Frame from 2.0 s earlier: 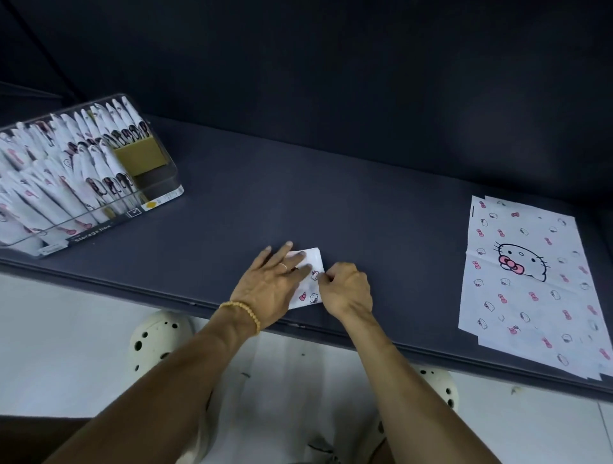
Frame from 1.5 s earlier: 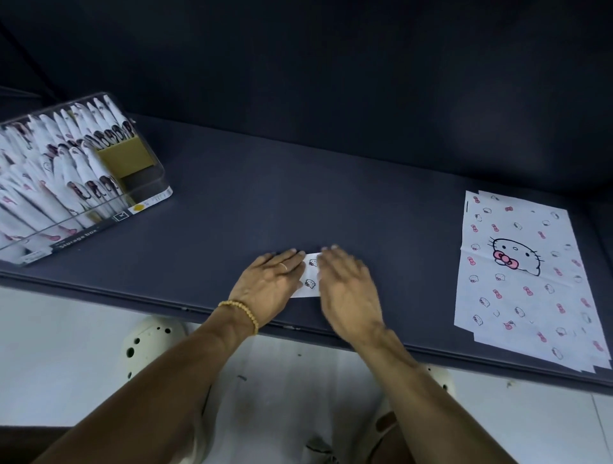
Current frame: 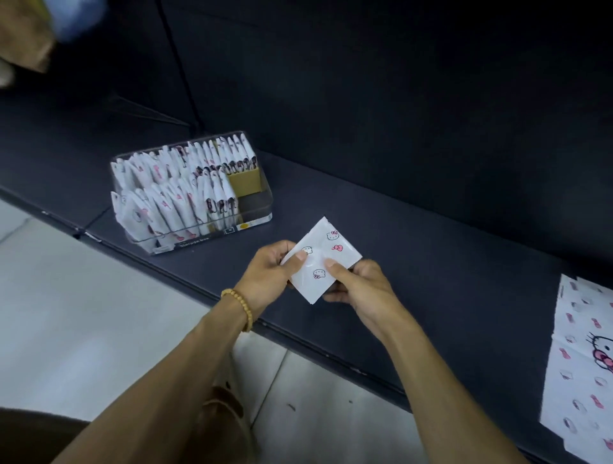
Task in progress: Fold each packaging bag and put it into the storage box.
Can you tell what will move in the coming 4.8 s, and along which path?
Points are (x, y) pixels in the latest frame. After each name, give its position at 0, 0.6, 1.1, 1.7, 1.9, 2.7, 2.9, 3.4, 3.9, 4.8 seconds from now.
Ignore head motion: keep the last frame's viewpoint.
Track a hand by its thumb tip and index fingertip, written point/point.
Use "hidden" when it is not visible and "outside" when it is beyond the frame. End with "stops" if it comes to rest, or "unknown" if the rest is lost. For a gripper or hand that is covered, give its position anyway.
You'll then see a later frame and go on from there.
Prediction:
white Hello Kitty packaging bag: (321, 259) (268, 190) (225, 185) (246, 178) (226, 184) (224, 179) (226, 185) (225, 195) stops
white Hello Kitty packaging bag: (584, 364) (584, 364) (584, 364) (584, 364) (584, 364) (584, 364) (584, 364) (584, 364) (584, 364) outside
left hand: (304, 251)/(309, 260) (209, 224)/(211, 225) (195, 230)/(198, 229) (199, 232)/(201, 234) (199, 231)/(201, 233) (201, 234)/(204, 235) (200, 233)/(203, 235) (206, 241)/(208, 242) (310, 266)/(313, 268) (549, 395)/(551, 390)
right hand: (326, 259)/(317, 260) (269, 198)/(270, 198) (229, 186)/(232, 200) (255, 184)/(248, 178) (236, 189)/(222, 175) (234, 191)/(232, 200) (227, 200)/(228, 201) (243, 195)/(241, 197) (412, 287)/(408, 281) (595, 436)/outside

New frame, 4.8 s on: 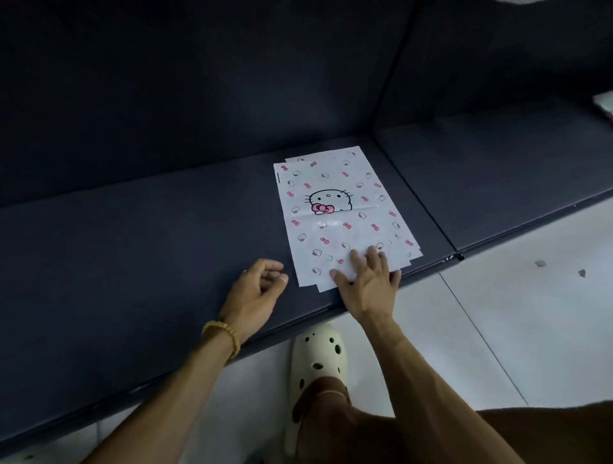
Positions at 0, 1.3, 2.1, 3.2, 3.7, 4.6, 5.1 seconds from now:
white Hello Kitty packaging bag: (340, 214) (155, 312) (150, 318) (146, 321) (132, 310) (139, 299) (128, 302)
left hand: (282, 274)/(284, 268) (148, 326)/(134, 320) (147, 363)/(142, 340) (156, 378)/(151, 361) (132, 340)/(148, 329) (122, 336)/(118, 308) (116, 329)/(116, 309)
right hand: (335, 270)/(351, 256) (224, 285)/(227, 293) (222, 290)/(230, 273) (219, 334)/(217, 328) (198, 315)/(205, 303) (199, 255)/(213, 251) (171, 297)/(163, 269)

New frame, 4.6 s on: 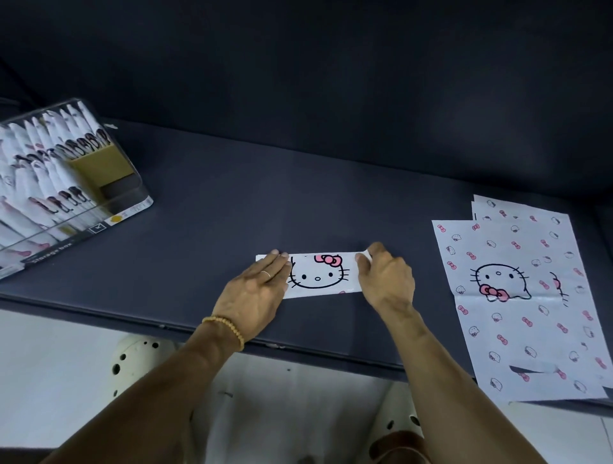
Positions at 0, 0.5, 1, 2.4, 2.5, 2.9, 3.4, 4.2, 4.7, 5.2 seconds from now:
white Hello Kitty packaging bag: (316, 274) (313, 273) (309, 287) (294, 294) (299, 296) (296, 299) (307, 296) (274, 259) (149, 230) (68, 160)
left hand: (275, 291)/(282, 265) (280, 285)/(281, 266) (281, 326)/(272, 291) (285, 301)/(303, 279) (287, 308)/(298, 286) (285, 309)/(295, 280) (291, 298)/(296, 266) (255, 265)/(261, 269) (131, 243)/(140, 244) (1, 249)/(7, 242)
right hand: (362, 254)/(372, 254) (325, 280)/(327, 250) (322, 329)/(320, 308) (313, 285)/(322, 289) (315, 277)/(327, 282) (307, 297)/(307, 278) (349, 306)/(351, 288) (293, 256)/(284, 259) (161, 244)/(152, 240) (92, 171)/(100, 189)

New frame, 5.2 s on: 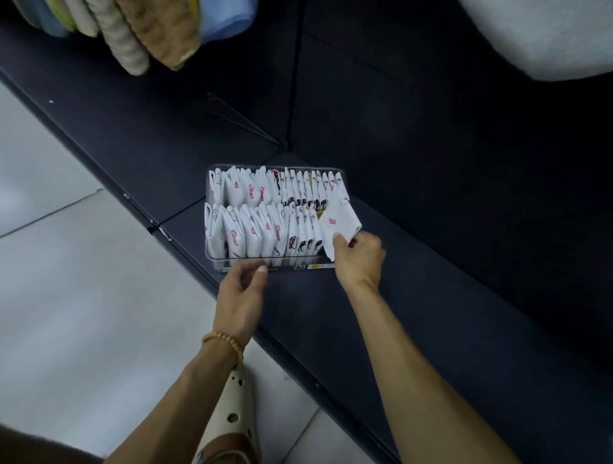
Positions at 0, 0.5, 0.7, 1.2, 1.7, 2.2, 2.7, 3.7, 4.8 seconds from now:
white Hello Kitty packaging bag: (339, 226) (329, 222) (338, 222) (313, 230) (314, 224) (313, 224) (307, 235) stops
white Hello Kitty packaging bag: outside outside outside outside outside outside outside outside (511, 461)
left hand: (262, 265)/(265, 261) (261, 268)/(266, 267) (265, 270)/(269, 269) (268, 270)/(273, 270) (267, 267)/(272, 266) (271, 272)/(275, 270) (316, 303)/(319, 301) outside (472, 437)/(472, 451)
right hand: (340, 235)/(338, 251) (330, 232)/(329, 251) (339, 232)/(335, 251) (312, 235)/(308, 246) (309, 237)/(312, 236) (315, 231)/(314, 232) (389, 301)/(386, 296) outside outside

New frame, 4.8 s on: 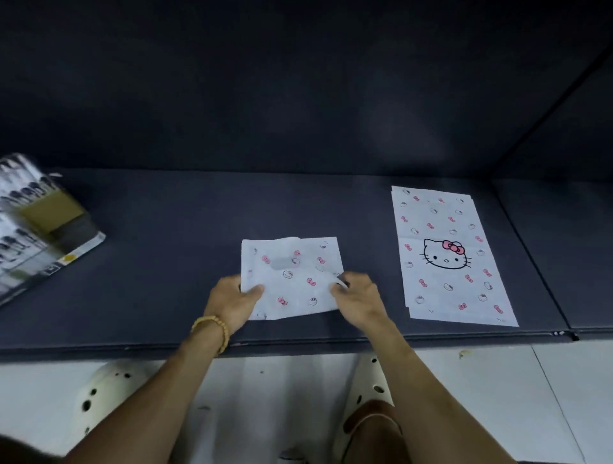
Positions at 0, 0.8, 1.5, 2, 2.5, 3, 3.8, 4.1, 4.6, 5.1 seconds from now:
white Hello Kitty packaging bag: (291, 277) (283, 277) (282, 280) (287, 277) (280, 273) (278, 272) (280, 268) (278, 272) (270, 298) (270, 308)
left hand: (259, 284)/(262, 293) (251, 330)/(268, 305) (268, 312)/(272, 282) (274, 310)/(276, 281) (254, 292)/(268, 281) (246, 273)/(241, 257) (257, 285)/(262, 257) (256, 285)/(261, 256) (258, 345)/(250, 302) (268, 330)/(256, 330)
right hand: (336, 286)/(335, 294) (331, 276)/(337, 276) (327, 302)/(333, 275) (330, 284)/(333, 290) (295, 306)/(305, 286) (326, 258)/(329, 265) (278, 290)/(272, 264) (305, 282)/(317, 255) (295, 324)/(293, 305) (288, 318)/(293, 330)

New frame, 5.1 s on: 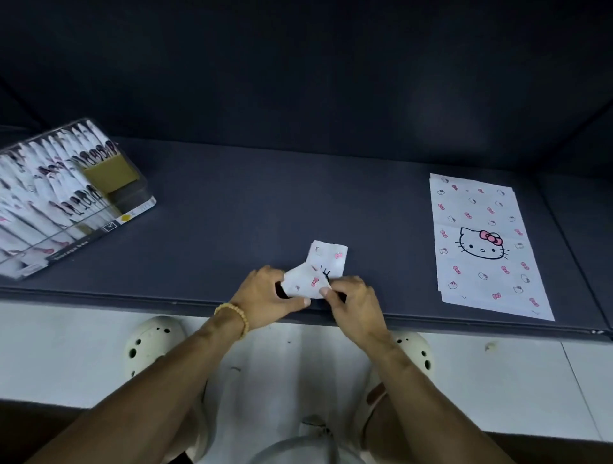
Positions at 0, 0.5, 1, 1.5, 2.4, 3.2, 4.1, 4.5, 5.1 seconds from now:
white Hello Kitty packaging bag: (316, 272) (315, 272) (316, 272) (318, 268) (318, 265) (199, 187) (78, 170) (77, 175) (87, 173)
left hand: (307, 296)/(294, 296) (306, 283)/(300, 287) (314, 277)/(317, 263) (303, 286)/(305, 262) (312, 274)/(303, 241) (165, 221)/(166, 222) (78, 233)/(77, 232) (82, 234)/(80, 232) (141, 235)/(139, 233)
right hand: (324, 289)/(328, 301) (334, 271)/(336, 278) (327, 255)/(336, 250) (319, 287)/(317, 263) (327, 270)/(332, 274) (221, 194)/(223, 198) (104, 178)/(115, 185) (110, 195)/(109, 197) (190, 200)/(193, 197)

